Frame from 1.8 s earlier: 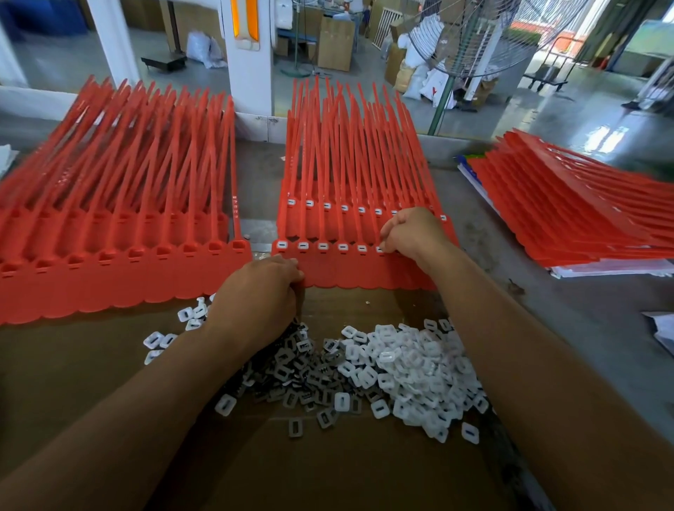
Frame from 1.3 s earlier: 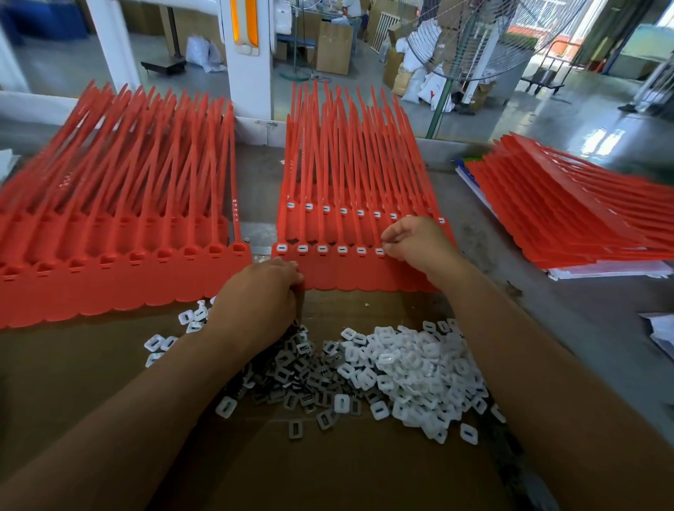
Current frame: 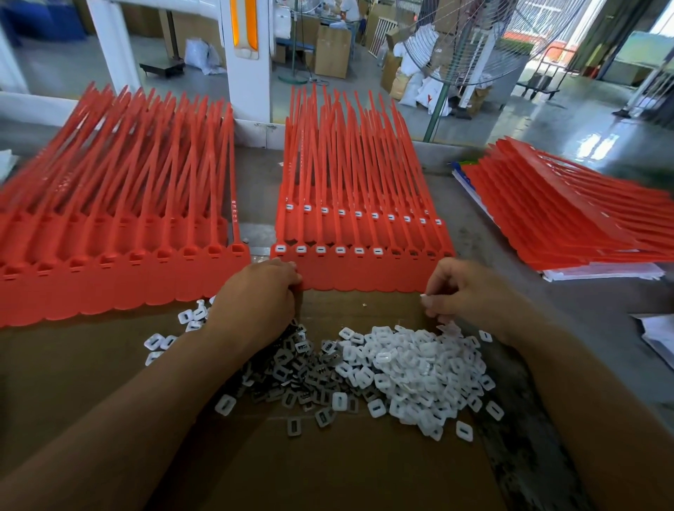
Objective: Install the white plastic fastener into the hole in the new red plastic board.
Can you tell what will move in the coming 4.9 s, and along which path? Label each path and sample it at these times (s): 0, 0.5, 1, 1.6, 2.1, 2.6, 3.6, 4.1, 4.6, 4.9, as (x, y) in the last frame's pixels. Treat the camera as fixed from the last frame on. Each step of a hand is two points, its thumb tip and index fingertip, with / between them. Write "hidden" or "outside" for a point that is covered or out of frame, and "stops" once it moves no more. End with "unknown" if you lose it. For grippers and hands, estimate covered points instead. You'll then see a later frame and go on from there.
white plastic fastener: (424, 297) (427, 288) (413, 254) (395, 253) stops
right hand: (418, 300)/(426, 295) (418, 298)/(418, 284) (411, 250)/(406, 250) (391, 249)/(386, 248) (390, 253)/(386, 242) (396, 249)/(387, 243) (410, 246)/(396, 238) (436, 309)/(438, 303) (437, 324)/(443, 316) (431, 310)/(433, 308)

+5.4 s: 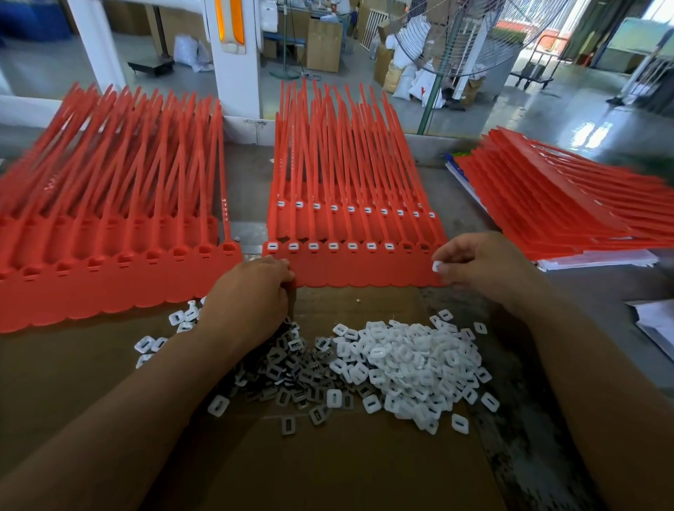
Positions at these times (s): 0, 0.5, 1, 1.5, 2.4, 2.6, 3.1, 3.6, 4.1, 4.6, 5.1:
white plastic fastener: (437, 267) (410, 245) stops
white plastic fastener: (445, 315) (445, 315) (445, 315) (445, 315) (445, 315) (445, 315) (442, 316) (445, 287) (452, 269) (426, 245) (422, 249)
right hand: (432, 266)/(429, 260) (409, 237)/(400, 240) (403, 245)/(397, 245) (401, 251)/(400, 238) (416, 247)/(409, 238) (424, 269)/(419, 262) (435, 318)/(434, 313) (439, 290)/(442, 285) (447, 270)/(443, 262) (426, 241)/(420, 235) (419, 248)/(417, 246)

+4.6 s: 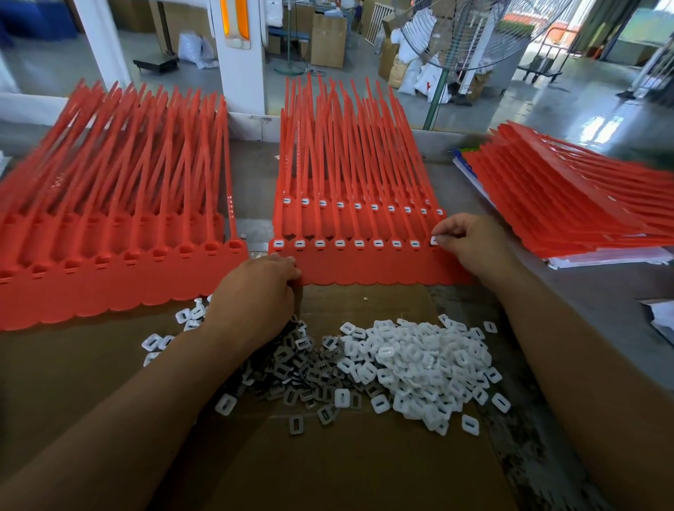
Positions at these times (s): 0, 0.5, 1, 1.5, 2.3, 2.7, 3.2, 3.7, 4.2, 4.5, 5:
white plastic fastener: hidden hidden hidden hidden (444, 320) (444, 323) (454, 294) (463, 260) (450, 245) stops
right hand: (434, 237)/(428, 231) (427, 244)/(425, 242) (426, 248)/(428, 234) (427, 243)/(429, 237) (438, 319)/(437, 311) (439, 325)/(438, 316) (446, 295)/(442, 290) (460, 258)/(458, 255) (450, 240)/(444, 240) (446, 241)/(445, 240) (444, 247)/(444, 236)

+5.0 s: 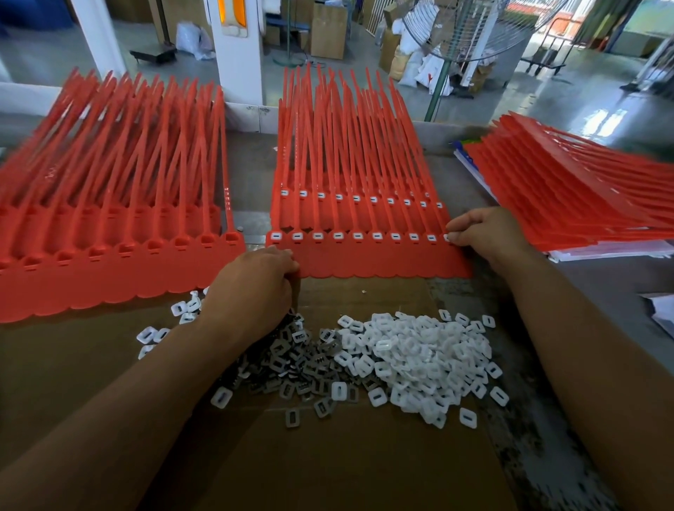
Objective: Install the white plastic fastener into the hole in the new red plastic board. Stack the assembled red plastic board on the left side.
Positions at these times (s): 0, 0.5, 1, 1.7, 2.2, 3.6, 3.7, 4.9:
red plastic seal-tie board: (362, 252) (362, 252) (362, 252) (369, 232) (379, 205) (366, 214) stops
white plastic fastener: (377, 236) (377, 236) (377, 236) (376, 213) (389, 185) (380, 201) stops
white plastic fastener: (396, 237) (396, 237) (396, 237) (397, 206) (413, 180) (396, 202) stops
white plastic fastener: (414, 237) (414, 237) (414, 237) (419, 199) (439, 177) (412, 203) stops
white plastic fastener: (432, 238) (432, 238) (432, 238) (443, 192) (464, 174) (429, 205) stops
white plastic fastener: (448, 238) (447, 237) (449, 237) (468, 185) (485, 175) (445, 207) stops
left hand: (275, 270)/(299, 254) (275, 270)/(299, 252) (275, 269)/(299, 251) (273, 270)/(297, 253) (278, 263)/(293, 213) (287, 262)/(302, 264) (293, 262)/(294, 276) (317, 273)/(313, 259)
right hand: (443, 240)/(443, 229) (443, 238)/(450, 227) (449, 236)/(454, 231) (443, 218)/(441, 198) (453, 202)/(446, 179) (443, 208)/(451, 217) (451, 204)/(448, 219) (217, 244)/(246, 233)

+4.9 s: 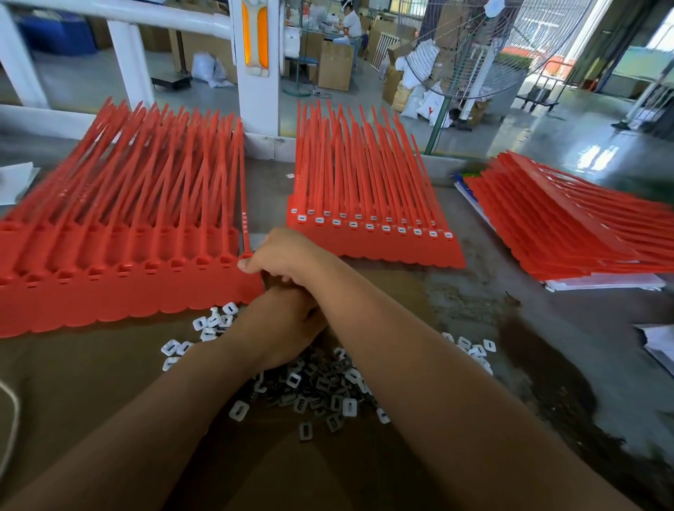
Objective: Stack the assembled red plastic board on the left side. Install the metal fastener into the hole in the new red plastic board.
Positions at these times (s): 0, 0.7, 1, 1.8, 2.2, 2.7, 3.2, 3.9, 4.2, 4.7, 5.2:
red plastic seal-tie board: (135, 289) (130, 288) (131, 243) (368, 246) (391, 254) (384, 253) (377, 272) stops
right hand: (236, 265)/(261, 255) (217, 256)/(224, 248) (217, 205)/(204, 203) (474, 224)/(458, 203) (471, 260)/(467, 241) (456, 263)/(456, 246) (455, 270)/(471, 251) (455, 275)/(465, 261) (460, 258)/(465, 245) (311, 358)/(292, 339) (304, 337)/(292, 337)

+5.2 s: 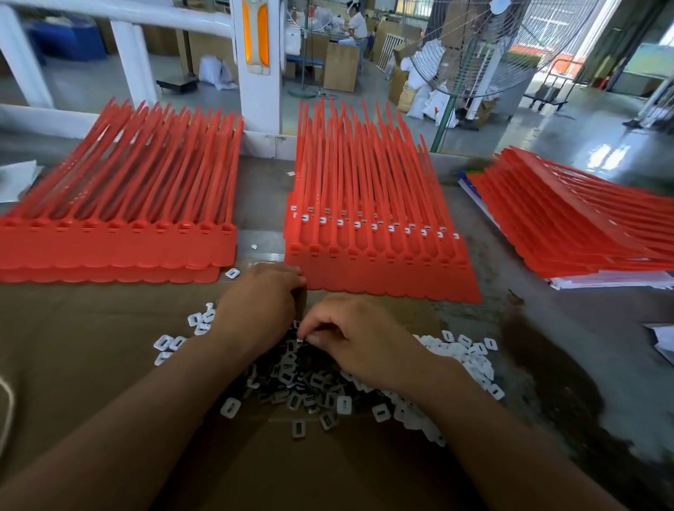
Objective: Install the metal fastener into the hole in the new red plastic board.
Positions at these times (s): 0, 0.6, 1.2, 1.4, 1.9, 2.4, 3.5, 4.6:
small metal fastener: (301, 339) (334, 288) (300, 245) (300, 244) (300, 251) stops
small metal fastener: hidden hidden hidden hidden hidden hidden (301, 339) (319, 254)
left hand: (283, 288)/(305, 270) (285, 286)/(308, 269) (290, 290)/(308, 285) stops
right hand: (302, 331)/(290, 330) (333, 285)/(320, 286) (307, 242)/(303, 247) (303, 245)/(297, 247) (305, 242)/(302, 240) (309, 249)/(298, 240) (299, 346)/(292, 332) (323, 249)/(312, 255)

